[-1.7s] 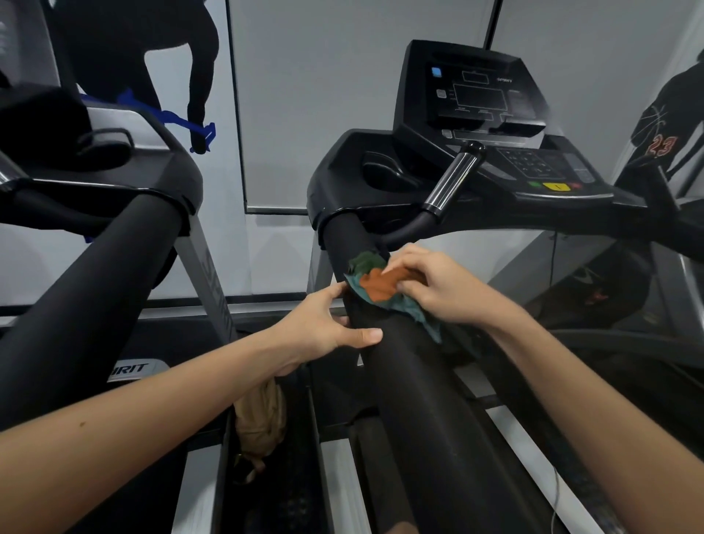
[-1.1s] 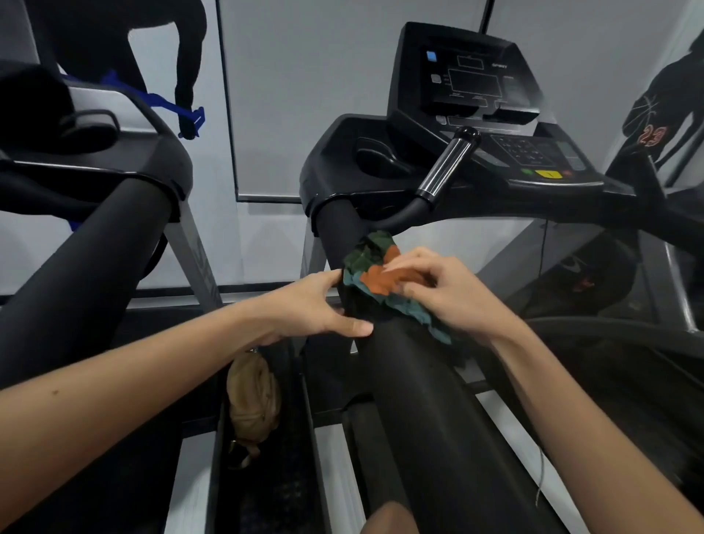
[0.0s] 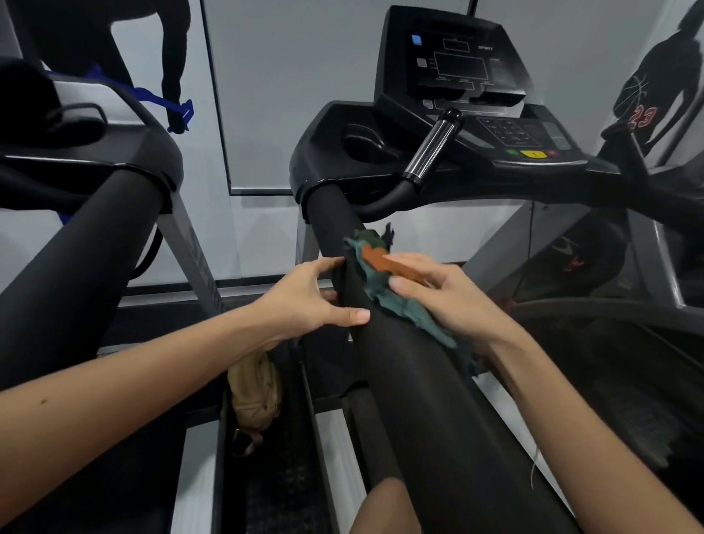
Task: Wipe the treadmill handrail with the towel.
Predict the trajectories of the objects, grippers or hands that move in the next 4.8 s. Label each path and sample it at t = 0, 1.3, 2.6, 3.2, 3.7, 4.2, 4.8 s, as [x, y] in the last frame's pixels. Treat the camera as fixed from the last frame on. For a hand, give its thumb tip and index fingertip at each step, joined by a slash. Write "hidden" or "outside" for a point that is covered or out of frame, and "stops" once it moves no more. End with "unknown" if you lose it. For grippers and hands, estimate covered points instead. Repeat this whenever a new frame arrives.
orange and green towel: [385, 275] [417, 287] [409, 328] [382, 289] [429, 360] [542, 461] [500, 403]
left hand: [372, 315]/[354, 256] [371, 321]/[353, 264] [387, 354]/[357, 278] [386, 349]/[368, 288] [414, 417]/[384, 337] [413, 417]/[380, 335] [412, 417]/[377, 338]
right hand: [388, 282]/[373, 260] [409, 306]/[399, 288] [413, 343]/[395, 332] [382, 293]/[371, 281] [420, 380]/[404, 341] [532, 488]/[474, 419] [489, 422]/[460, 405]

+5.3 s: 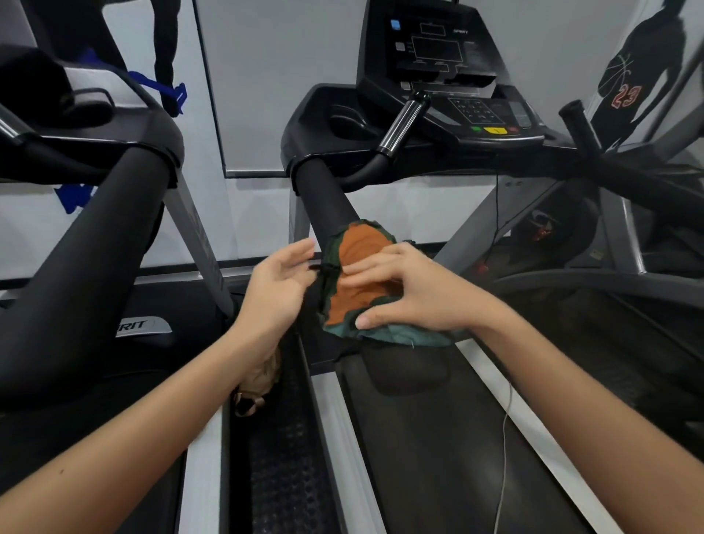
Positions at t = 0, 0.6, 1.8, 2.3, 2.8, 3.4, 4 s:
orange and green towel: [365, 284] [418, 322] [367, 315] [376, 289] [384, 311] [356, 227] [357, 233]
left hand: [314, 269]/[317, 235] [411, 350]/[418, 333] [378, 356]/[363, 315] [389, 312]/[378, 271] [379, 365]/[375, 275] [351, 237]/[347, 218] [356, 251]/[352, 225]
right hand: [351, 320]/[335, 277] [436, 284]/[417, 273] [412, 300]/[388, 294] [424, 311]/[406, 302] [415, 333]/[385, 288] [371, 230]/[365, 221] [372, 236]/[361, 226]

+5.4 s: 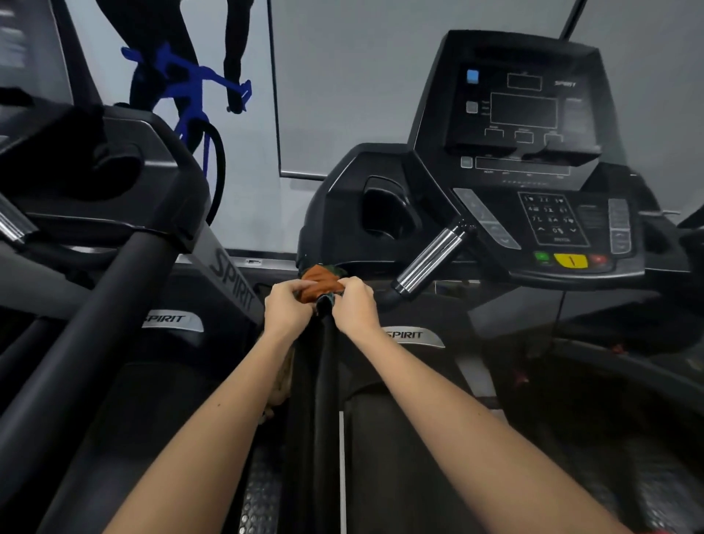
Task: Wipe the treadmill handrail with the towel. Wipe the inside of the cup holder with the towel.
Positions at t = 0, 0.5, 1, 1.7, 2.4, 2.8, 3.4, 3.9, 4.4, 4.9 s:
orange and green towel: [321, 286] [327, 298] [389, 230] [387, 234] [374, 240] [361, 213] [363, 215] [363, 214] [368, 228] [374, 235]
left hand: [308, 307]/[315, 284] [307, 314]/[312, 289] [368, 248]/[372, 226] [368, 236]/[370, 218] [349, 208]/[357, 201] [344, 202]/[347, 181] [342, 204]/[346, 188] [345, 200]/[345, 187] stops
right hand: [339, 296]/[338, 286] [340, 302]/[339, 297] [398, 231]/[393, 219] [397, 238]/[399, 234] [362, 231]/[364, 217] [354, 223]/[361, 198] [359, 228]/[359, 214] [358, 228]/[357, 219] [374, 239]/[370, 243] [390, 244]/[390, 250]

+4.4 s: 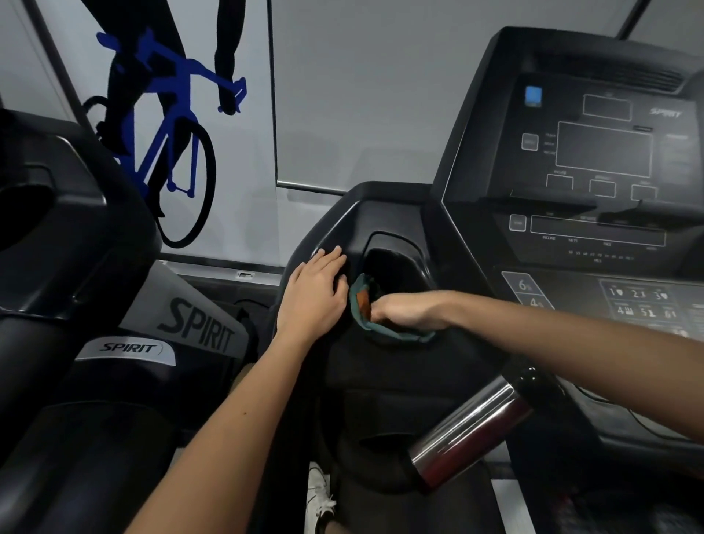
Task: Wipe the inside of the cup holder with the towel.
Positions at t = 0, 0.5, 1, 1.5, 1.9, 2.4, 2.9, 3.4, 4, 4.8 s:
orange and green towel: [367, 310] [377, 315] [380, 322] [381, 293] [391, 325] [371, 323] [371, 319] [372, 315] [406, 307] [401, 292]
right hand: [375, 327]/[369, 336] [398, 330]/[397, 342] [384, 328]/[396, 334] [383, 327]/[380, 323] [373, 324]/[373, 349] [363, 326]/[378, 336] [367, 325]/[376, 333] [375, 324]/[377, 330] [423, 318]/[412, 326] [401, 325]/[404, 317]

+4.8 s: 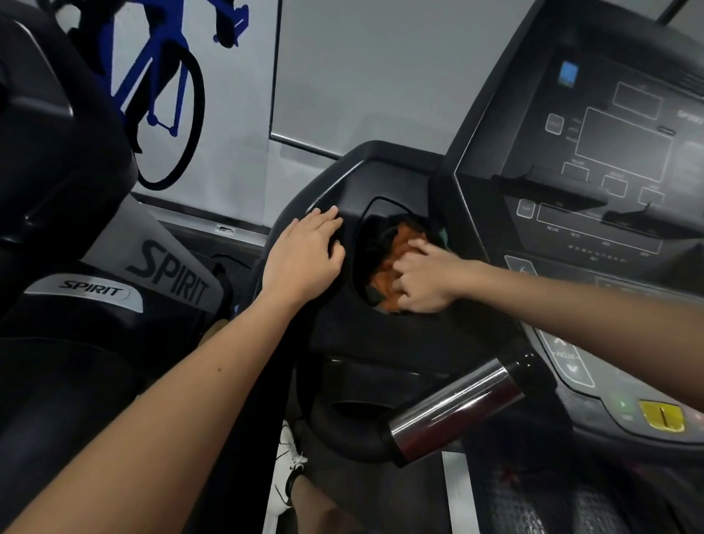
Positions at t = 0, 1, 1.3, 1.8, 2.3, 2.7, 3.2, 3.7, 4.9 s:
orange and green towel: [394, 264] [382, 273] [378, 274] [376, 274] [385, 299] [371, 272] [389, 297] [376, 251] [372, 259]
right hand: [390, 298]/[393, 290] [379, 305]/[381, 310] [386, 300]/[373, 309] [380, 315]/[364, 301] [374, 303]/[384, 315] [368, 306]/[370, 303] [369, 287]/[365, 302] [355, 268]/[352, 244] [352, 280]/[359, 242]

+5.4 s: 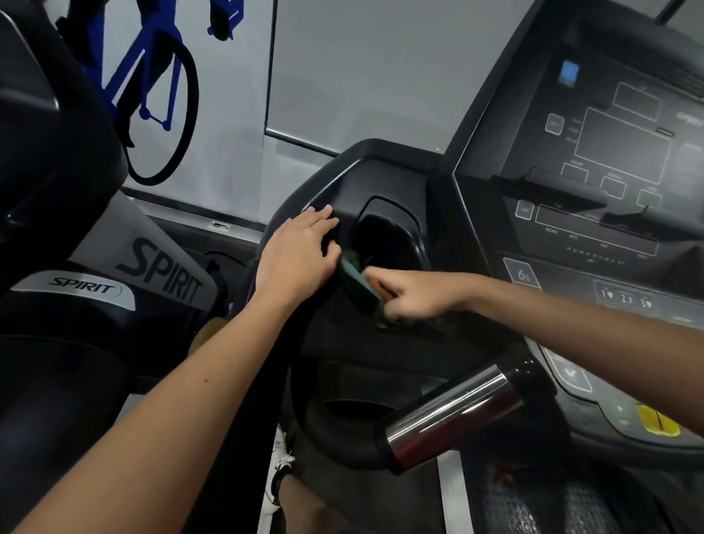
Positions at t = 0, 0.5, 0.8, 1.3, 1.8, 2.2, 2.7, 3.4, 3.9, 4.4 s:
orange and green towel: [368, 286] [385, 307] [401, 298] [397, 295] [388, 307] [366, 247] [397, 279] [386, 268] [391, 266] [364, 243]
right hand: [385, 314]/[366, 301] [380, 316]/[365, 304] [419, 309]/[409, 314] [424, 298]/[416, 301] [378, 305]/[379, 307] [349, 265]/[339, 245] [425, 286]/[411, 306] [394, 258]/[387, 256] [413, 293]/[399, 292] [343, 268]/[336, 241]

